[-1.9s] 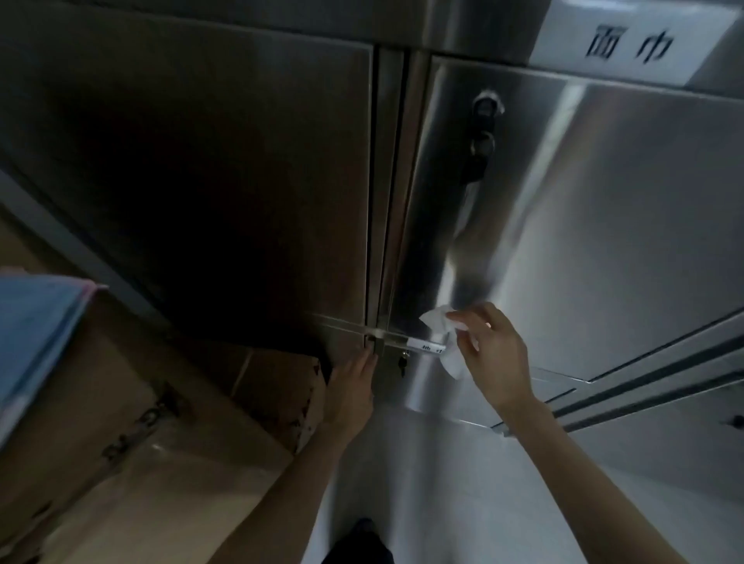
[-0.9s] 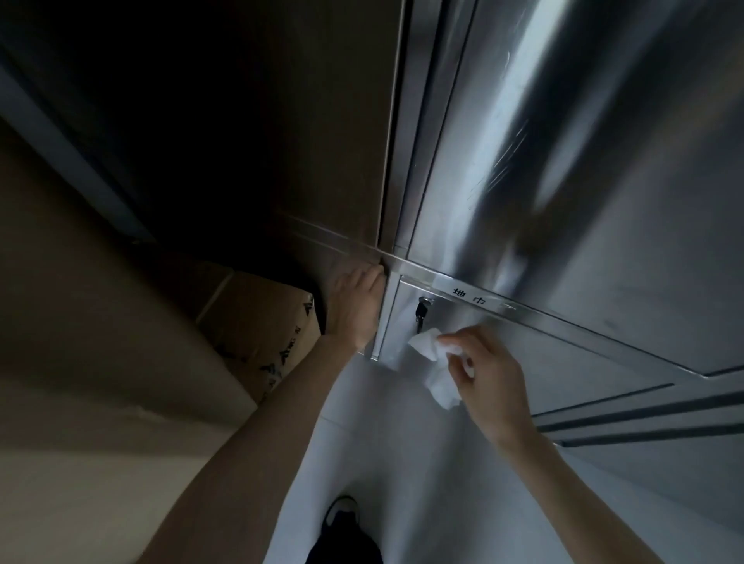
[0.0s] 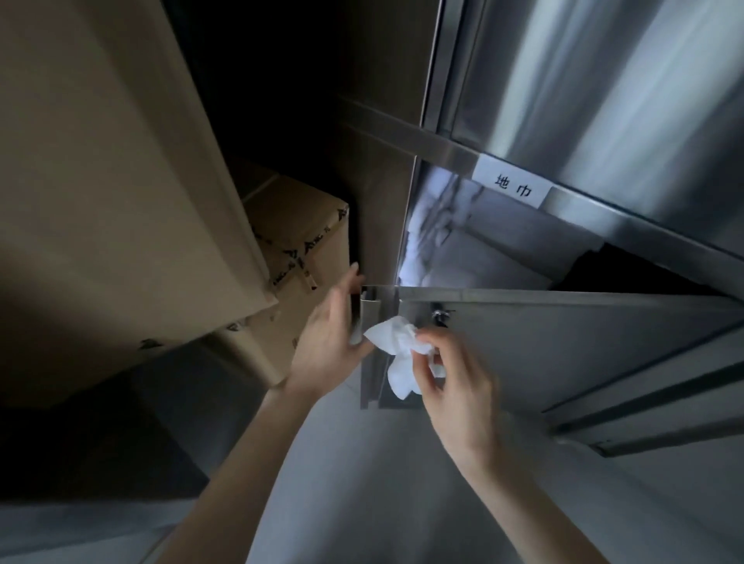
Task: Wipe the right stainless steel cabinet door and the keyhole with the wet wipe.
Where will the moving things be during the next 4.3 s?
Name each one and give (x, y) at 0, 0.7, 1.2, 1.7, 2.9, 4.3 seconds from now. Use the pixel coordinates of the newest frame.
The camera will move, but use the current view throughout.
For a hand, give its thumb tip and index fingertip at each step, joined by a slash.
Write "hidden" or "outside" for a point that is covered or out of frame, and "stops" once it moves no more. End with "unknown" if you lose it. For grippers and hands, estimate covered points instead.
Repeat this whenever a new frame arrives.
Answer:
white wet wipe: (402, 351) (369, 363) (372, 339) (414, 381) (394, 358) (372, 365)
small hinged steel cabinet door with key: (535, 349) (432, 473) (435, 502) (438, 494) (429, 523) (426, 497)
left hand: (387, 332)/(355, 271) (365, 381)/(377, 356) (344, 371)/(377, 337) (374, 376)/(375, 342) (352, 378)/(363, 364) (354, 362)/(357, 342)
right hand: (425, 344)/(423, 336) (374, 378)/(375, 358) (379, 362)/(382, 349) (449, 404)/(439, 402) (422, 367)/(409, 362) (387, 365)/(383, 363)

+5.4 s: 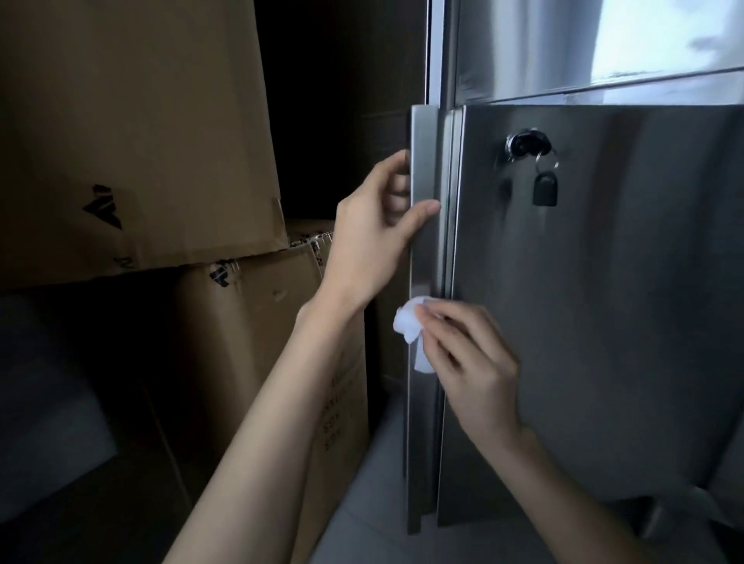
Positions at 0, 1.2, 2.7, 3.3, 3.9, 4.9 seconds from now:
white wet wipe: (414, 328) (409, 419) (445, 333) (464, 154) (464, 183) (461, 94)
small hinged steel cabinet door with key: (604, 314) (572, 309) (567, 308) (636, 328) (635, 333) (633, 325)
left hand: (431, 203)/(407, 155) (403, 255)/(409, 216) (402, 272)/(402, 208) (422, 225)/(419, 161) (423, 228)/(424, 154) (434, 240)/(426, 159)
right hand: (439, 317)/(431, 303) (427, 410)/(416, 412) (467, 329)/(457, 327) (469, 176)/(465, 154) (466, 205)/(460, 180) (486, 114)/(473, 128)

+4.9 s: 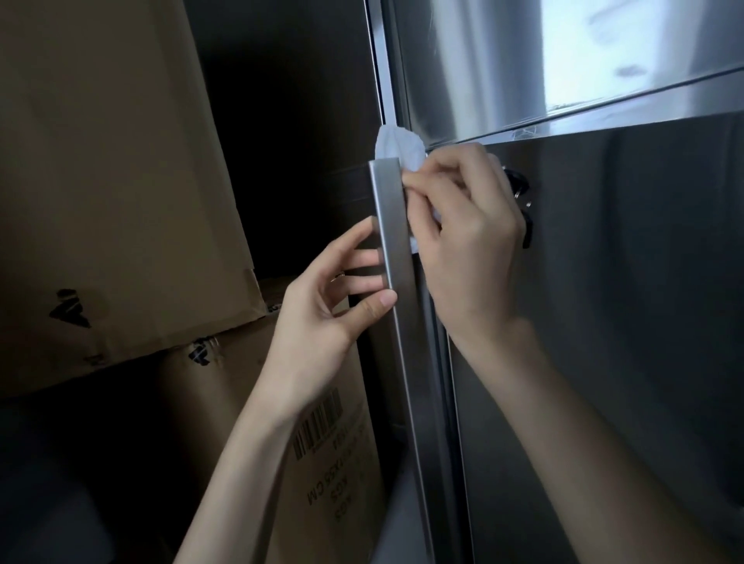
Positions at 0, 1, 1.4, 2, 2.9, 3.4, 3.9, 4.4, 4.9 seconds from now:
white wet wipe: (402, 157) (411, 222) (419, 386) (419, 409) outside (583, 472) (605, 417) (627, 401) outside
small hinged steel cabinet door with key: (610, 361) (606, 359) (587, 350) (561, 345) (527, 319) (570, 321) (581, 304) (579, 303) (601, 147)
left hand: (398, 297)/(380, 219) (384, 296)/(372, 232) (379, 310)/(371, 269) (386, 320)/(371, 283) (401, 381)/(402, 369) (470, 381)/(466, 332) (503, 360)/(489, 319) (502, 365)/(492, 317) (598, 125)/(614, 121)
right hand: (428, 172)/(421, 184) (427, 253)/(413, 236) (433, 378)/(421, 372) (420, 391)/(431, 410) outside (596, 467)/(587, 456) (621, 423)/(624, 414) (644, 406)/(646, 396) outside

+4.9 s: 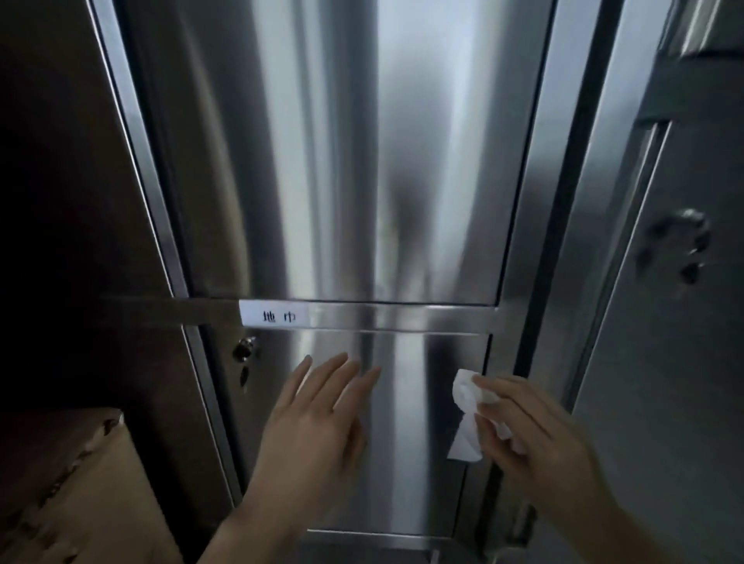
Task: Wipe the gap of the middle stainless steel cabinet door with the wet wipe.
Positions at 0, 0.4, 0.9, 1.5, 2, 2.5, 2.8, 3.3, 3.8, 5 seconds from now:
white wet wipe: (470, 413) hidden hidden hidden hidden hidden hidden hidden hidden outside
left hand: (352, 424)/(372, 382) outside unknown

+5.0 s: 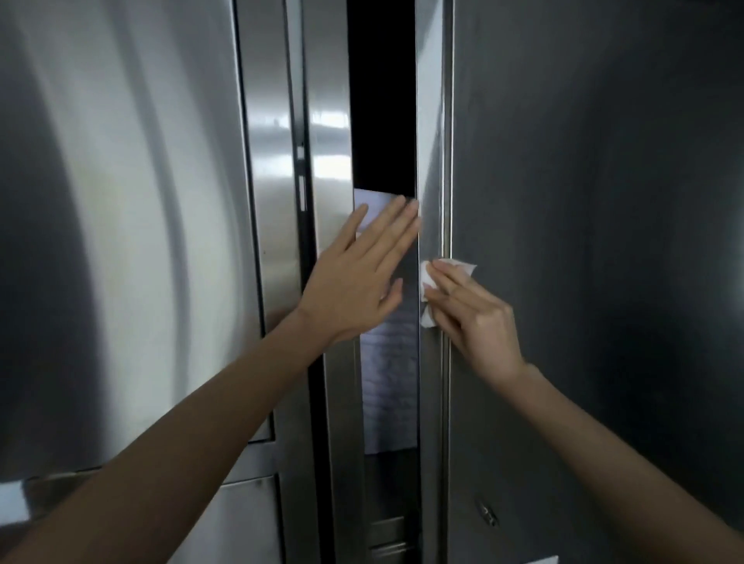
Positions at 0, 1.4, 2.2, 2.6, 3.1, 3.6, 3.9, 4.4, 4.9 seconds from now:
white wet wipe: (435, 285) (438, 486) (435, 487) outside (445, 490) (439, 274) (436, 294) (431, 262) (396, 136)
left hand: (397, 269)/(410, 212) (407, 397)/(436, 361) (406, 417)/(437, 383) (406, 418)/(436, 383) (406, 407)/(433, 368) (402, 395)/(417, 348) (425, 383)/(405, 326) (421, 381)/(391, 316) (420, 380)/(368, 317)
right hand: (436, 298)/(430, 288) (480, 499)/(436, 491) (452, 504)/(438, 486) outside/(448, 553) (465, 516)/(449, 494) (444, 290)/(435, 269) (441, 309)/(434, 294) (437, 269)/(429, 259) (401, 171)/(389, 126)

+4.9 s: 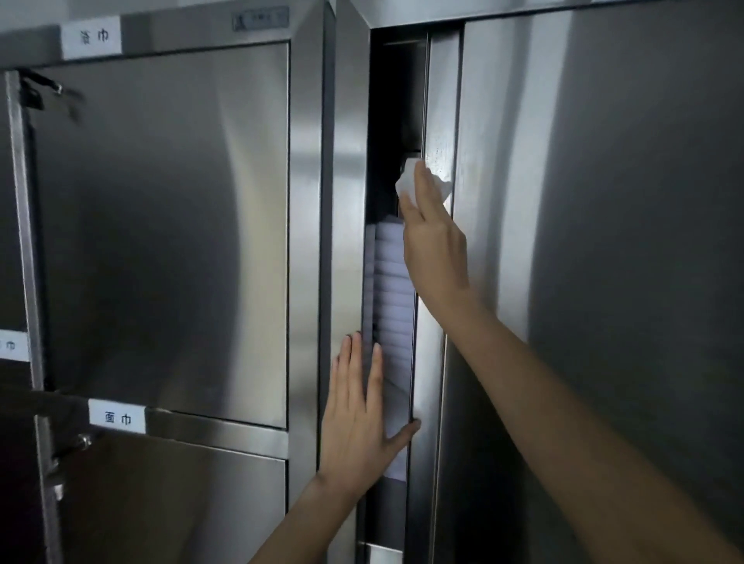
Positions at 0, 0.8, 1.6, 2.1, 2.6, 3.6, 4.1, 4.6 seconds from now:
white wet wipe: (414, 184) (424, 100) (414, 336) (410, 463) (401, 556) outside outside outside
left hand: (420, 417)/(373, 345) (378, 295)/(363, 237) (371, 357)/(377, 299) (363, 441)/(379, 390) (363, 461)/(386, 418) (365, 457)/(387, 428) (366, 459)/(383, 435) (366, 462)/(385, 438)
right hand: (418, 215)/(408, 175) (436, 100)/(432, 95) (414, 344)/(417, 322) (409, 470)/(412, 452) outside/(401, 538) outside outside outside

